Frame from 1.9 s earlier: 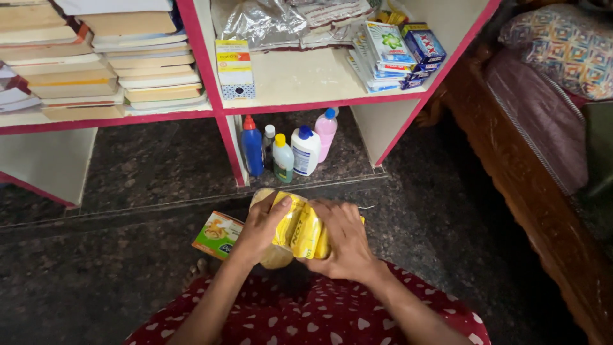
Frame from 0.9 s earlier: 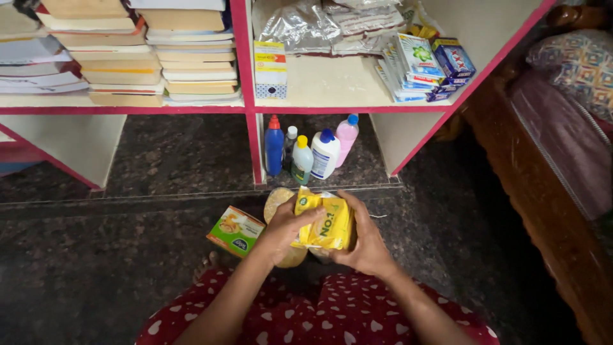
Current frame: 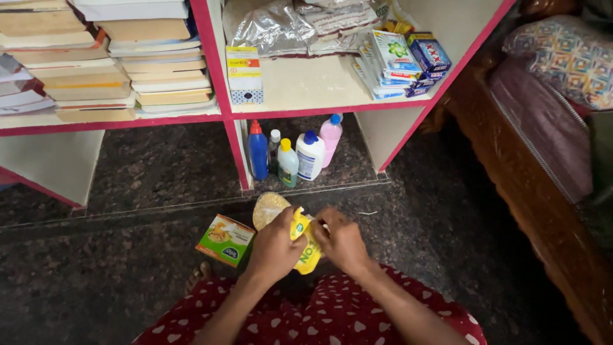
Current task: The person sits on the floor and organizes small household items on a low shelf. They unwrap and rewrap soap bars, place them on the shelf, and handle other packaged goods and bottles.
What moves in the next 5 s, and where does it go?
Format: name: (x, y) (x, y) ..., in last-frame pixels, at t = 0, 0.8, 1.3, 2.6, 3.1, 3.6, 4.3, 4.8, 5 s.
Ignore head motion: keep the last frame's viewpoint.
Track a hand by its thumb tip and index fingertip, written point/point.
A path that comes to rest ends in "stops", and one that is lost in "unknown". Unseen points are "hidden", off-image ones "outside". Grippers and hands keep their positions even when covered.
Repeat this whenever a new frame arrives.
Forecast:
yellow soap multipack: (306, 249) (309, 243) (299, 221) (313, 227) (323, 237) (312, 243) (320, 289) (353, 240) (353, 230)
yellow wrapped soap bar: (298, 226) (286, 229) (275, 210) (282, 223) (295, 248) (283, 233) (283, 223) (296, 246) (309, 253)
left hand: (304, 235)/(295, 205) (298, 223)/(291, 205) (289, 199)/(277, 187) (285, 202)/(284, 195) (307, 256)/(309, 221) (284, 247)/(281, 213) (297, 227)/(281, 179) (306, 251)/(306, 219) (322, 256)/(305, 224)
right hand: (315, 227)/(319, 221) (312, 218)/(310, 208) (291, 260)/(291, 234) (292, 263)/(314, 197) (328, 265)/(307, 225) (318, 267)/(304, 216) (331, 266)/(305, 249) (366, 221)/(350, 201) (366, 210)/(353, 195)

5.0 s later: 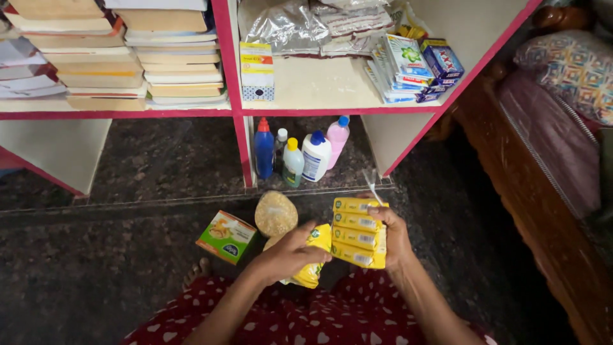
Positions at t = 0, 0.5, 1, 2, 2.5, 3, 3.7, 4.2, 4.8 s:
yellow soap multipack: (358, 233) (327, 266) (322, 275) (336, 281) (354, 219) (362, 217) (366, 224) (363, 221) (349, 201)
yellow wrapped soap bar: (313, 254) (273, 204) (284, 200) (252, 178) (293, 185) (319, 175) (348, 70) (362, 77) (359, 77)
left hand: (327, 257)/(310, 225) (282, 198)/(279, 193) (296, 191)/(289, 189) (251, 153)/(244, 157) (284, 159)/(291, 160) (326, 165)/(320, 155) (348, 90)/(340, 63) (365, 98)/(358, 71) (340, 210)/(337, 186)
right hand: (372, 214)/(359, 199) (324, 277)/(318, 239) (312, 298)/(313, 259) (331, 277)/(329, 243) (360, 201)/(363, 186) (369, 194)/(367, 189) (371, 208)/(375, 195) (371, 201)/(373, 190) (335, 212)/(357, 164)

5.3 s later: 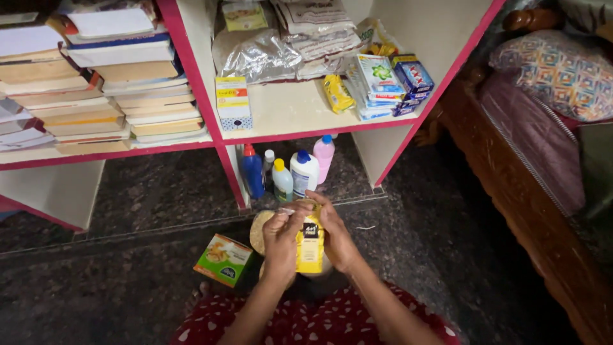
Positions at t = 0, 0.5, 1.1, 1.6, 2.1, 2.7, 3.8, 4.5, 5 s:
yellow soap multipack: (308, 243) (321, 231) (305, 258) (298, 243) (291, 245) (330, 248) (272, 281) hidden hidden
yellow wrapped soap bar: hidden hidden hidden hidden (314, 244) (357, 217) (369, 181) (326, 74) (322, 73)
left hand: (302, 214)/(307, 213) (320, 228)/(324, 233) (301, 216)/(307, 229) (275, 202)/(281, 208) (265, 209)/(256, 209) (348, 255)/(333, 239) (307, 257)/(310, 268) (316, 251)/(319, 258) (319, 254)/(323, 260)
right hand: (321, 210)/(307, 194) (334, 201)/(330, 198) (305, 269)/(310, 223) (294, 250)/(307, 230) (306, 249)/(314, 235) (370, 198)/(358, 196) (366, 173)/(365, 163) (329, 66)/(324, 63) (321, 92)/(324, 63)

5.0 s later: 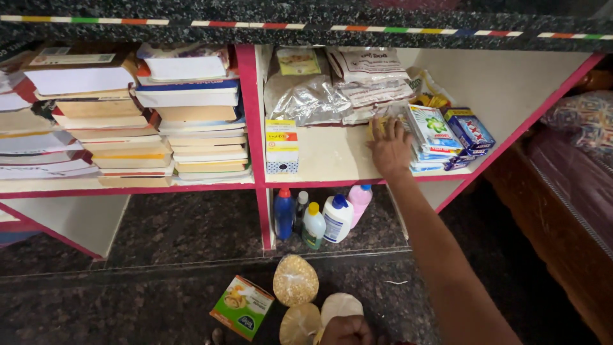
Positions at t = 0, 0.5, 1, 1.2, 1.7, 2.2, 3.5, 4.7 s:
yellow soap multipack: hidden hidden hidden hidden hidden outside (339, 324) (345, 330)
yellow wrapped soap bar: (380, 128) (382, 130) (384, 131) (382, 132) (383, 130) (391, 144) stops
left hand: (359, 318)/(364, 326) (361, 322)/(366, 330) (361, 326)/(367, 333) (360, 328)/(366, 333) (359, 328)/(366, 333) (345, 323)/(347, 321) (289, 260)/(288, 241) (342, 303)/(336, 300)
right hand: (371, 143)/(378, 116) (387, 145)/(396, 127) (387, 147)/(390, 143) (384, 149)/(393, 138) (393, 149)/(394, 144) (367, 270)/(363, 251) (342, 318)/(332, 290) (325, 332)/(346, 274)

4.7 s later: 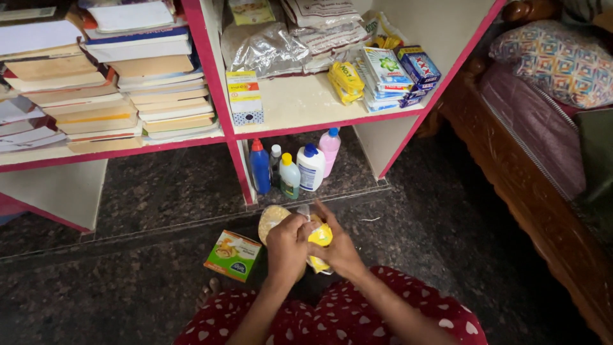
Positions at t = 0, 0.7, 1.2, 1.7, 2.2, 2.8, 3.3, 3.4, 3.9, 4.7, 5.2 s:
yellow soap multipack: (319, 245) (322, 236) (314, 234) (317, 239) (329, 220) (317, 225) (320, 235) (313, 228) (314, 223) (282, 203) (249, 193)
yellow wrapped soap bar: hidden hidden hidden hidden hidden (350, 219) (345, 215) (351, 219) (372, 208) (315, 288) (353, 238)
left hand: (314, 223)/(308, 222) (323, 216)/(316, 222) (294, 199)/(295, 204) (301, 193)/(307, 199) (333, 217)/(311, 193) (322, 221)/(314, 196) (336, 231)/(297, 205) (324, 220)/(298, 199) (305, 212)/(313, 208) (271, 184)/(277, 181) (230, 180)/(251, 171)
right hand: (301, 249)/(316, 200) (316, 239)/(325, 218) (306, 241)/(317, 223) (307, 235)/(322, 220) (337, 215)/(337, 196) (347, 224)/(337, 206) (336, 221)/(343, 206) (343, 217)/(342, 207) (382, 193)/(371, 186) (321, 305)/(294, 276) (359, 224)/(350, 201)

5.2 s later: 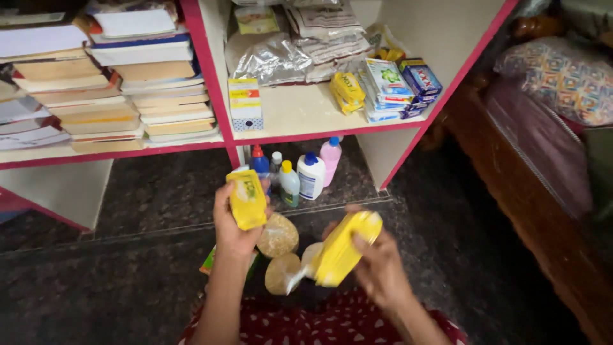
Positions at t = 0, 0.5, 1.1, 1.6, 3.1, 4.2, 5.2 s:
yellow soap multipack: (247, 198) (317, 250) (292, 243) (284, 247) (293, 238) (286, 243) (278, 207)
yellow wrapped soap bar: (345, 248) (363, 211) (364, 118) (347, 63) (351, 75) stops
yellow wrapped soap bar: hidden hidden hidden hidden (317, 217) (332, 229) (311, 253)
left hand: (229, 185)/(251, 177) (320, 236)/(321, 210) (299, 228)/(285, 208) (295, 240)/(276, 214) (311, 222)/(306, 205) (299, 228)/(297, 199) (280, 218)/(292, 197)
right hand: (354, 235)/(347, 212) (373, 205)/(371, 187) (364, 128)/(385, 99) (344, 71)/(345, 61) (313, 231)/(308, 194) (326, 227)/(317, 206) (304, 253)/(300, 236)

